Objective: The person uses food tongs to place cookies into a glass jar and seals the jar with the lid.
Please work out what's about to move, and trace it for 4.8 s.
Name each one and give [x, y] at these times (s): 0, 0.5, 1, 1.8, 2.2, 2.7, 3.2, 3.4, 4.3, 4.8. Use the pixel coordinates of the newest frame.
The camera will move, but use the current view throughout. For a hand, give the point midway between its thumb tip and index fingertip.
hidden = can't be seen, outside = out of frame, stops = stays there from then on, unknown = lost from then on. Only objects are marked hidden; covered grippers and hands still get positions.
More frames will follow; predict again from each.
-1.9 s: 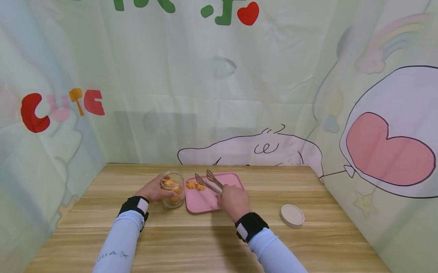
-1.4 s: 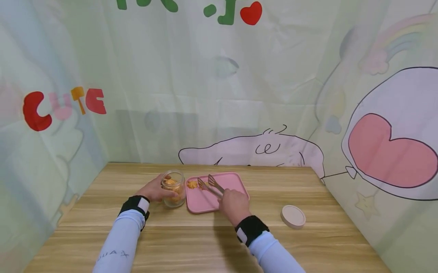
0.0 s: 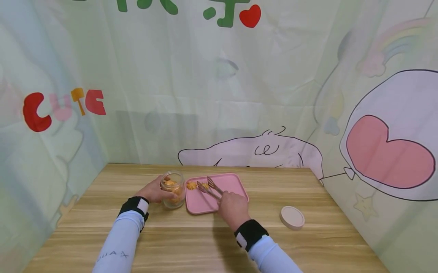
metal food tongs: [218, 194] [219, 191] [216, 183] [209, 176] [201, 177] [195, 181] [203, 178] [209, 178] [207, 193] [208, 193]
small golden cookie: [205, 186] [205, 182] [203, 171] [193, 164] [183, 165] [173, 181] hidden hidden hidden hidden
right hand: [227, 203] [228, 199] [226, 192] [219, 183] [211, 184] [207, 187] [215, 186] [218, 188] [217, 201] [217, 202]

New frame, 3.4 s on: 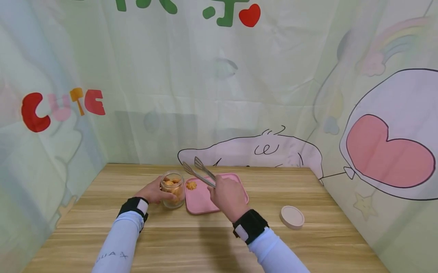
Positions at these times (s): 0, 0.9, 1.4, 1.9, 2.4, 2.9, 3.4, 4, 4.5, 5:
metal food tongs: [209, 177] [207, 192] [207, 193] [208, 194] [208, 194] [209, 194] [213, 193] [211, 179] [200, 180] [196, 182]
small golden cookie: [192, 185] [192, 185] [195, 185] [195, 185] [195, 185] [196, 185] [199, 184] [195, 166] [181, 166] [171, 182]
right hand: [218, 188] [217, 201] [217, 202] [217, 203] [217, 203] [218, 204] [222, 201] [219, 186] [210, 185] [207, 187]

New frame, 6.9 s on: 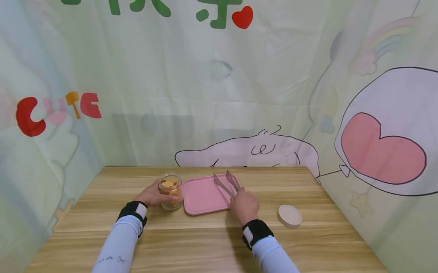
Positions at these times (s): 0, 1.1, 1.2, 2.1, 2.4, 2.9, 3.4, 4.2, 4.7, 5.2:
glass jar of cookies: [170, 192] [170, 191] [170, 191] [171, 192] [170, 192] [171, 197] [171, 210] [200, 214] [206, 214] [205, 215]
white round jar lid: [289, 215] [289, 215] hidden hidden hidden hidden [269, 198] [230, 200] [214, 204] [211, 205]
left hand: [178, 189] [177, 189] [177, 189] [176, 189] [176, 189] [176, 194] [179, 205] [208, 212] [216, 213] [217, 214]
right hand: [241, 197] [272, 197] [278, 199] [287, 217] [287, 217] [287, 215] [272, 196] [233, 196] [218, 197] [215, 200]

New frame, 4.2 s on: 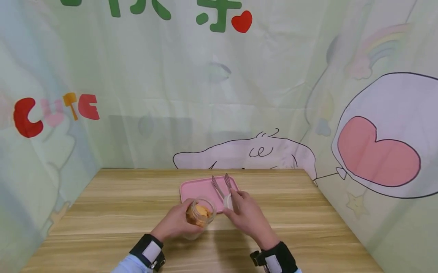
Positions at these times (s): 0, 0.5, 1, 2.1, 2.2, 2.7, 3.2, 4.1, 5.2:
white round jar lid: [229, 202] [215, 206] stops
left hand: [206, 214] [214, 215] stops
right hand: [232, 198] [217, 199] [214, 202] [216, 199] [216, 200] [217, 203] [217, 206] [219, 206] [215, 198]

